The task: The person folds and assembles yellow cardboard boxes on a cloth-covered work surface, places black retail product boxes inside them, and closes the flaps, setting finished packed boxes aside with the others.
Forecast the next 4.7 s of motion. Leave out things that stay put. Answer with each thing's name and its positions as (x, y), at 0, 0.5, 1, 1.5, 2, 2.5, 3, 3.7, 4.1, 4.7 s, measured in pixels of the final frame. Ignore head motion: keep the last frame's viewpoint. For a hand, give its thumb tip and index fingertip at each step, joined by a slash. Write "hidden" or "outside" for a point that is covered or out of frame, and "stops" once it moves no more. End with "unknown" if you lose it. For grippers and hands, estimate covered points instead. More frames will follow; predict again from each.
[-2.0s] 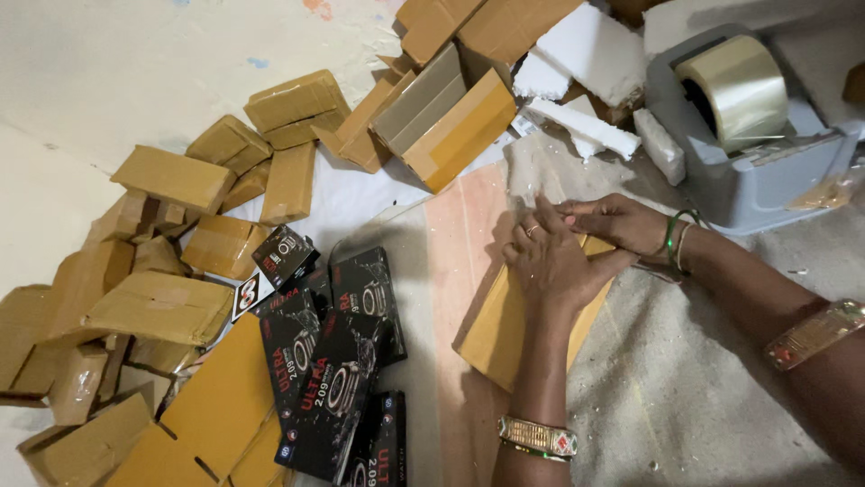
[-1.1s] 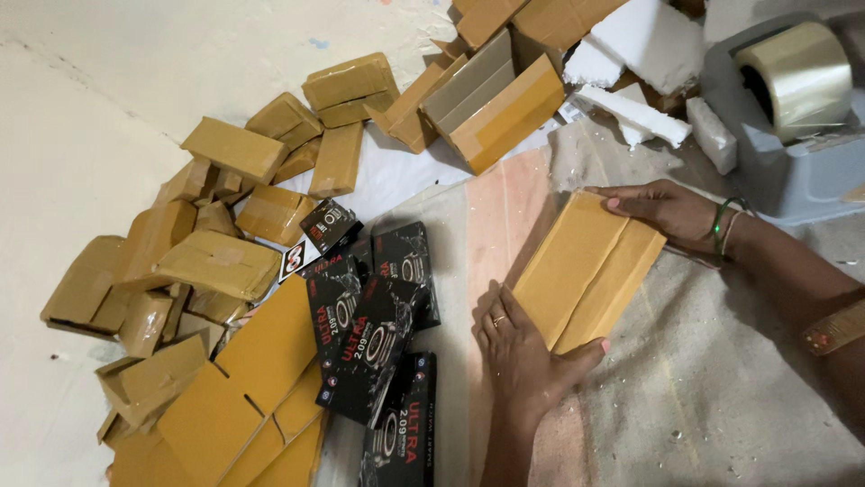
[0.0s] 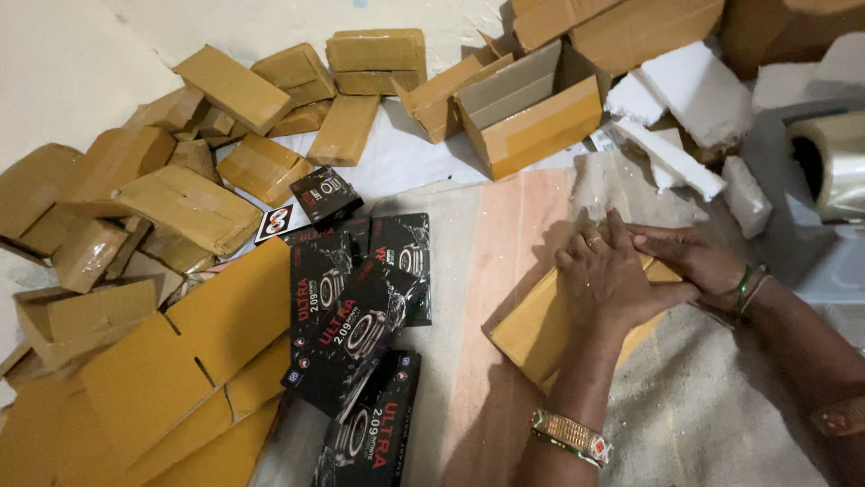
yellow cardboard box with centre seam: (584, 311) (582, 312) (584, 314) (583, 314) (583, 312) (584, 313) (586, 309) (556, 300) stops
left hand: (690, 299)/(604, 210) (689, 296)/(600, 215) (695, 302)/(586, 211) (694, 300)/(591, 214) (693, 298)/(589, 212) (690, 302)/(592, 216) (692, 298)/(592, 215) (642, 261)/(595, 211) (650, 276)/(592, 219) (653, 280)/(595, 223)
right hand: (642, 240)/(615, 234) (640, 241)/(615, 233) (642, 244)/(618, 239) (638, 242)/(624, 240) (638, 241)/(616, 237) (641, 241)/(618, 235) (640, 240)/(626, 237) (640, 246)/(628, 244) (644, 247)/(640, 245) (630, 241)/(611, 237)

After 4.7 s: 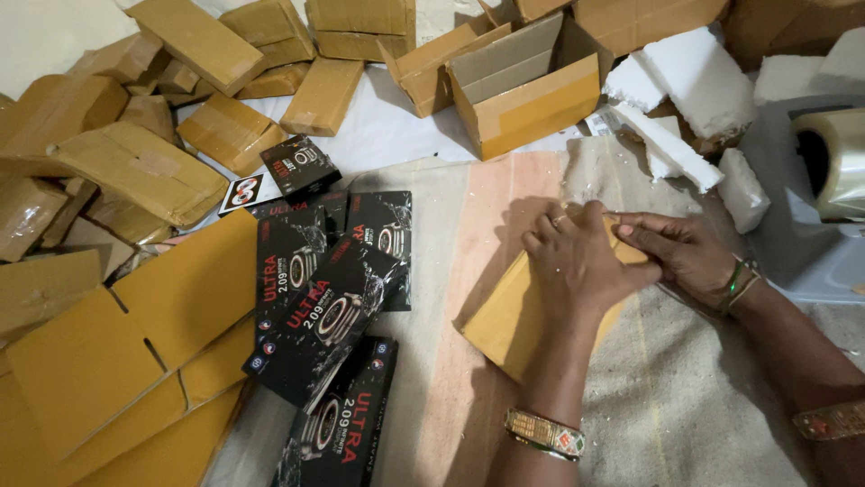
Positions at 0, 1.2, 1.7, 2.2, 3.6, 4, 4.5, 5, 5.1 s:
yellow cardboard box with centre seam: (551, 295) (575, 280) (577, 289) (578, 299) (593, 296) (618, 314) hidden hidden hidden
left hand: (651, 274)/(594, 210) (519, 330)/(501, 304) (527, 341)/(554, 320) (512, 352)/(509, 269) (557, 396)/(507, 279) (577, 413)/(551, 312) outside outside outside
right hand: (629, 231)/(607, 226) (655, 221)/(644, 218) (657, 198)/(629, 203) (520, 347)/(494, 326) (638, 225)/(636, 223) (700, 238)/(674, 246) (725, 236)/(698, 237) (709, 243)/(681, 247) (694, 245)/(670, 252)

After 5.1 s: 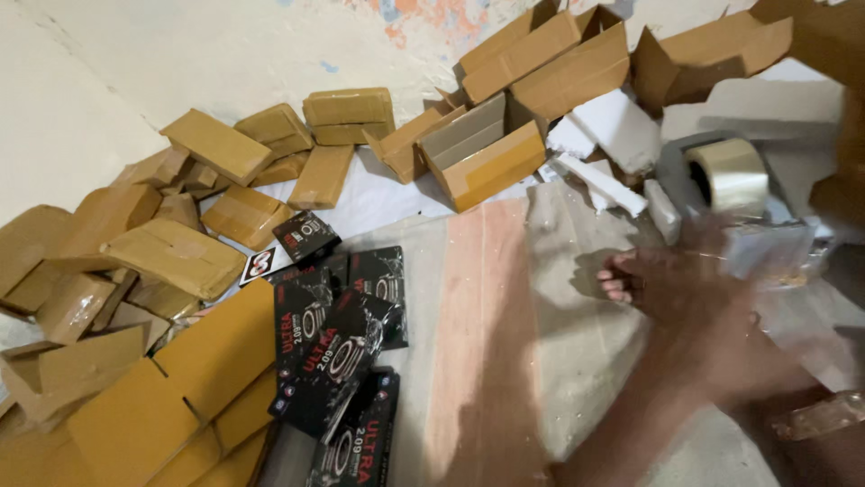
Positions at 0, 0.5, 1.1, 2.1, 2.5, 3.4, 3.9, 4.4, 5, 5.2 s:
black ULTRA product box: (333, 361) (332, 357) (475, 292) (509, 274) (510, 271) (494, 240) (495, 244) (480, 238) (454, 226) (454, 226)
flat yellow cardboard box with tape patch: (320, 177) (320, 177) (320, 177) (320, 177) (320, 177) (324, 173) (318, 168) (442, 198) (494, 257) (492, 252)
left hand: (818, 341)/(804, 246) (373, 353)/(319, 304) (441, 264)/(454, 262) (476, 288)/(471, 291) (480, 282)/(474, 287) (350, 186)/(299, 177) (341, 155)/(291, 159) (345, 231)/(375, 240) (416, 251)/(399, 258) (477, 266)/(410, 228)
right hand: (613, 258)/(598, 265) (605, 259)/(591, 269) (471, 281)/(472, 275) (487, 307)/(491, 246) (492, 306)/(493, 244) (477, 284)/(482, 228) (478, 290)/(488, 236) (499, 230)/(503, 212) (544, 196)/(538, 206) (534, 209)/(521, 222)

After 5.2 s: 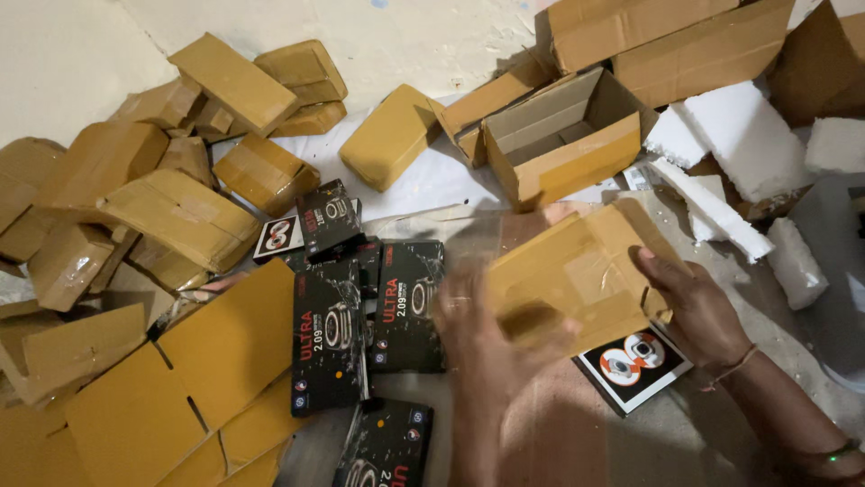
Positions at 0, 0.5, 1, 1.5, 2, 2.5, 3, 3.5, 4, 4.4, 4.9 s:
black ULTRA product box: (619, 354) (619, 354) (619, 354) (600, 339) (693, 220) (682, 223) (661, 229) (736, 185) (684, 202) (620, 224) (582, 247)
flat yellow cardboard box with tape patch: (568, 287) (515, 332) (499, 334) (479, 331) (481, 324) (502, 330) (503, 325) (573, 300) (547, 308) (521, 313) (507, 325)
left hand: (574, 338)/(483, 262) (631, 404)/(564, 273) (607, 366)/(563, 282) (592, 337)/(566, 303) (586, 336)/(594, 324) (591, 349)/(606, 338) (544, 370)/(494, 264) (607, 343)/(547, 248) (596, 341)/(527, 252) (591, 346)/(516, 253) (589, 356)/(514, 256)
right hand: (651, 258)/(622, 266) (614, 311)/(596, 329) (623, 298)/(612, 268) (583, 375)/(590, 303) (734, 271)/(683, 215) (653, 246)/(653, 238) (615, 266)/(615, 257) (677, 233)/(686, 216) (633, 254)/(636, 240) (634, 255)/(629, 244) (641, 249)/(671, 207)

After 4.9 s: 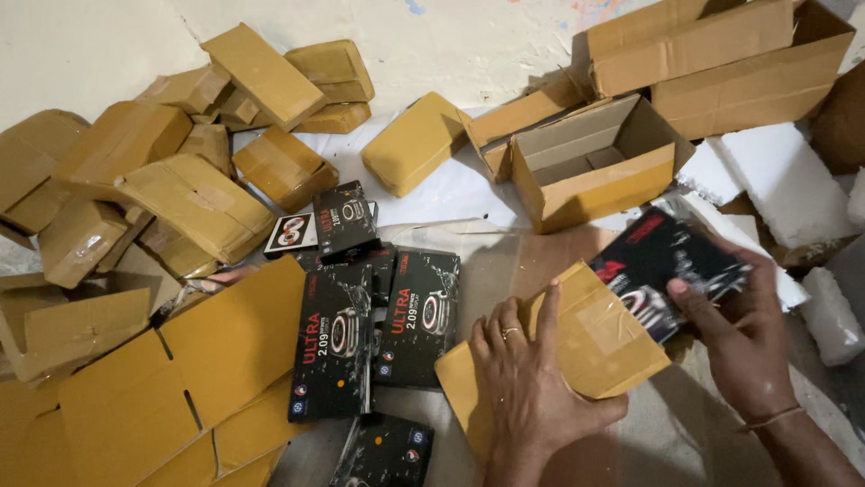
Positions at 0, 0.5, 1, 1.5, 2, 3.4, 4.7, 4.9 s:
black ULTRA product box: (639, 288) (607, 287) (630, 296) (614, 306) (591, 320) hidden hidden hidden
flat yellow cardboard box with tape patch: (547, 363) (548, 366) (555, 364) (545, 355) (582, 349) (592, 375) stops
left hand: (616, 397)/(545, 282) (617, 402)/(546, 285) (621, 402)/(548, 289) (615, 387)/(535, 282) (658, 392)/(520, 298) (670, 440)/(569, 332) (663, 420)/(617, 346) (672, 424)/(624, 333)
right hand: (680, 288)/(714, 247) (644, 311)/(630, 302) (681, 287)/(680, 271) (653, 319)/(631, 313) (784, 311)/(726, 231) (661, 351)/(628, 301) (688, 321)/(640, 293) (685, 322)/(633, 295)

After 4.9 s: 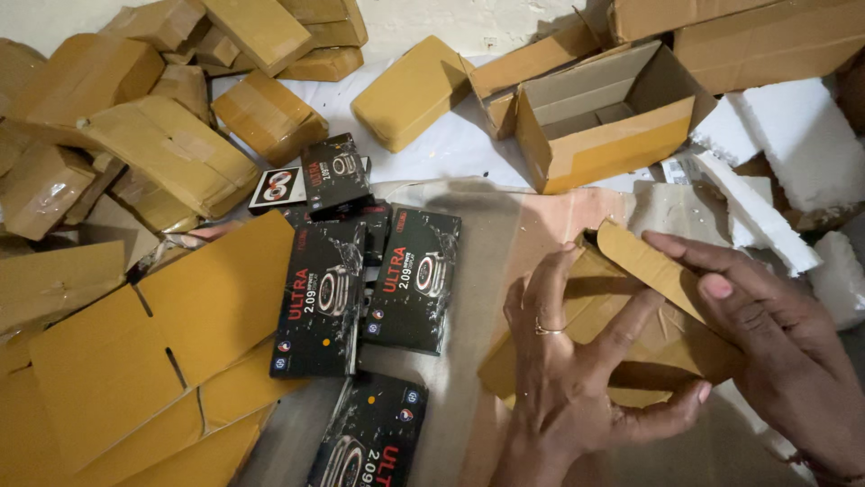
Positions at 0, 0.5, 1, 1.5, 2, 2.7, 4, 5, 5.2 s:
left hand: (692, 387)/(648, 290) (714, 391)/(664, 310) (699, 390)/(622, 291) (619, 415)/(556, 279) (608, 372)/(558, 250) (485, 277)/(501, 263) (530, 273)/(532, 271) (518, 271)/(519, 270) (518, 272)/(518, 270)
right hand: (715, 280)/(655, 251) (699, 291)/(652, 256) (664, 318)/(631, 273) (680, 298)/(678, 280) (701, 279)/(699, 288) (668, 269)/(657, 234) (687, 308)/(666, 249) (672, 287)/(661, 261) (672, 282)/(663, 246)

